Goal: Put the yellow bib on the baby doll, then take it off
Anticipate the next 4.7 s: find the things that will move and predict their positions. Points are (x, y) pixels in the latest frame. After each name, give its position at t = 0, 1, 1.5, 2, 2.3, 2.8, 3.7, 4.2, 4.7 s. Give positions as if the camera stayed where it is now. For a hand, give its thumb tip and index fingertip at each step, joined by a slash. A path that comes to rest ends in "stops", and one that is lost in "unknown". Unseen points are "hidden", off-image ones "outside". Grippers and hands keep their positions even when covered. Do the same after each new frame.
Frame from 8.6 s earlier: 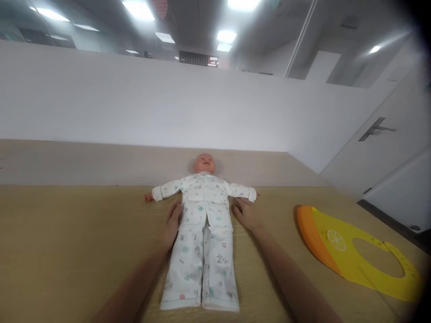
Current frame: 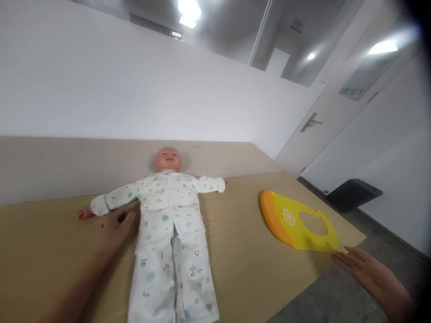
yellow bib with orange pocket: (295, 221) (287, 201) (198, 191) (166, 183) (171, 179) (176, 193) (172, 193) stops
left hand: (133, 214)/(132, 220) (133, 211)/(133, 220) (148, 174)/(160, 182) unknown

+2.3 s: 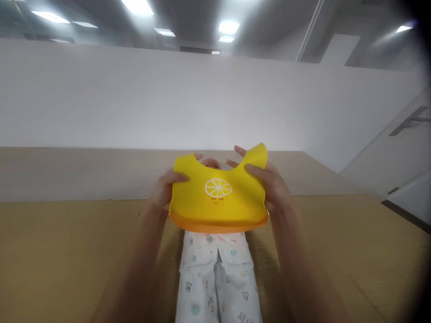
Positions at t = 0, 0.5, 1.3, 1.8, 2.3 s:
yellow bib with orange pocket: (218, 195) (229, 216) (213, 205) stops
left hand: (187, 178)/(198, 158) (196, 173)/(200, 154) (196, 178)/(196, 180) (194, 179)/(195, 179) (192, 169)/(193, 171)
right hand: (249, 165)/(239, 149) (268, 168)/(254, 148) (228, 177)/(229, 175) (226, 179)/(225, 179) (222, 167)/(218, 172)

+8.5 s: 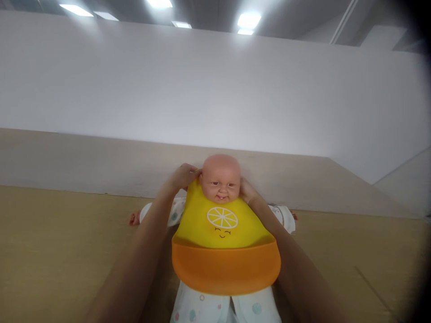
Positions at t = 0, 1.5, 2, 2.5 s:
left hand: (203, 174)/(198, 181) (201, 171)/(192, 175) (201, 173)/(202, 171) (202, 173)/(202, 170)

